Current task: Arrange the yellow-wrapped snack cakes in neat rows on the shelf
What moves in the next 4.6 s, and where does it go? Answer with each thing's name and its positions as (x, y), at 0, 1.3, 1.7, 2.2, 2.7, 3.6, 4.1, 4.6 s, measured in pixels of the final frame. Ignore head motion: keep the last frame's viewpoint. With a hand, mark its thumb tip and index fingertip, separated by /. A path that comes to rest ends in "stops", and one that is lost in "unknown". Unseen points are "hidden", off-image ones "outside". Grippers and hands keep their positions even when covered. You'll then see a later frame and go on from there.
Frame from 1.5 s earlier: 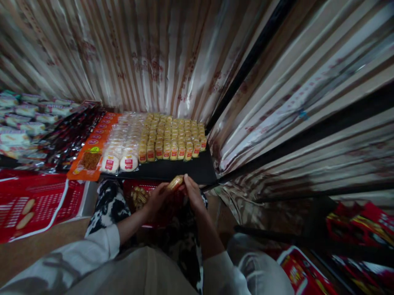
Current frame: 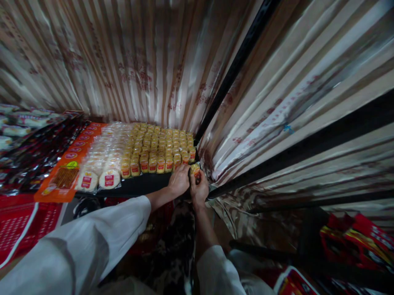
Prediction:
yellow-wrapped snack cake: (196, 173) (192, 161) stops
left hand: (186, 174)/(191, 167) (185, 175)/(188, 166) (185, 174)/(188, 166) (185, 174)/(189, 165) (181, 194)/(183, 190) unknown
right hand: (193, 174)/(199, 170) (193, 161)/(195, 159) (193, 156)/(193, 152) (194, 157)/(195, 153) (194, 174)/(194, 168) (129, 221)/(126, 215) unknown

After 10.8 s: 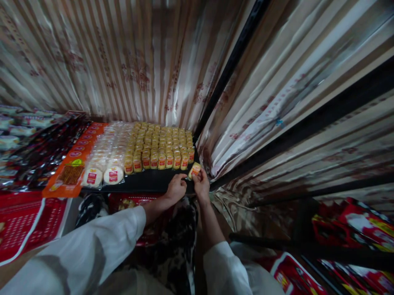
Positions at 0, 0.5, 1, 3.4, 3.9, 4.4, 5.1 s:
yellow-wrapped snack cake: (195, 171) (194, 160) stops
yellow-wrapped snack cake: hidden hidden hidden hidden hidden (141, 213) (151, 195)
left hand: (183, 183)/(187, 177) (185, 175)/(188, 168) (183, 174)/(186, 166) unknown
right hand: (193, 174)/(198, 168) (194, 163)/(197, 155) (193, 162)/(196, 155) unknown

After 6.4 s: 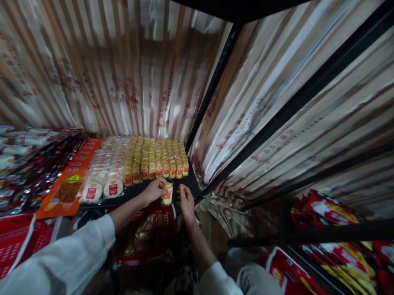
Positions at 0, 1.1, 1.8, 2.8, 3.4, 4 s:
yellow-wrapped snack cake: (167, 193) (190, 142) (190, 145) hidden (189, 146) (188, 152)
left hand: (168, 193)/(168, 187) (190, 143)/(191, 139) (190, 147)/(190, 146) unknown
right hand: (182, 186)/(179, 185) (191, 163)/(190, 161) stops

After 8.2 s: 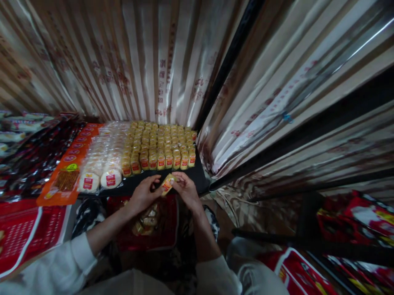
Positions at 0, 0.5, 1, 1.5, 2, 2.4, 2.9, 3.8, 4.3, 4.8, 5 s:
yellow-wrapped snack cake: (168, 184) (175, 156) (198, 133) (197, 135) (197, 136) (198, 135) (197, 136) stops
left hand: (164, 190)/(162, 180) (176, 156)/(174, 148) (198, 133)/(198, 130) (196, 136)/(195, 133) (198, 133)/(198, 133) (198, 132)/(198, 133) (198, 134)/(199, 133) (138, 229)/(144, 223) unknown
right hand: (170, 181)/(171, 175) (196, 155)/(197, 150) (193, 156)/(196, 151) (195, 156)/(195, 151) (194, 156)/(195, 151) (194, 156)/(196, 151) (196, 155)/(197, 151) (166, 180)/(162, 176) (130, 227)/(128, 225) (134, 228)/(131, 224) (137, 220)/(134, 213)

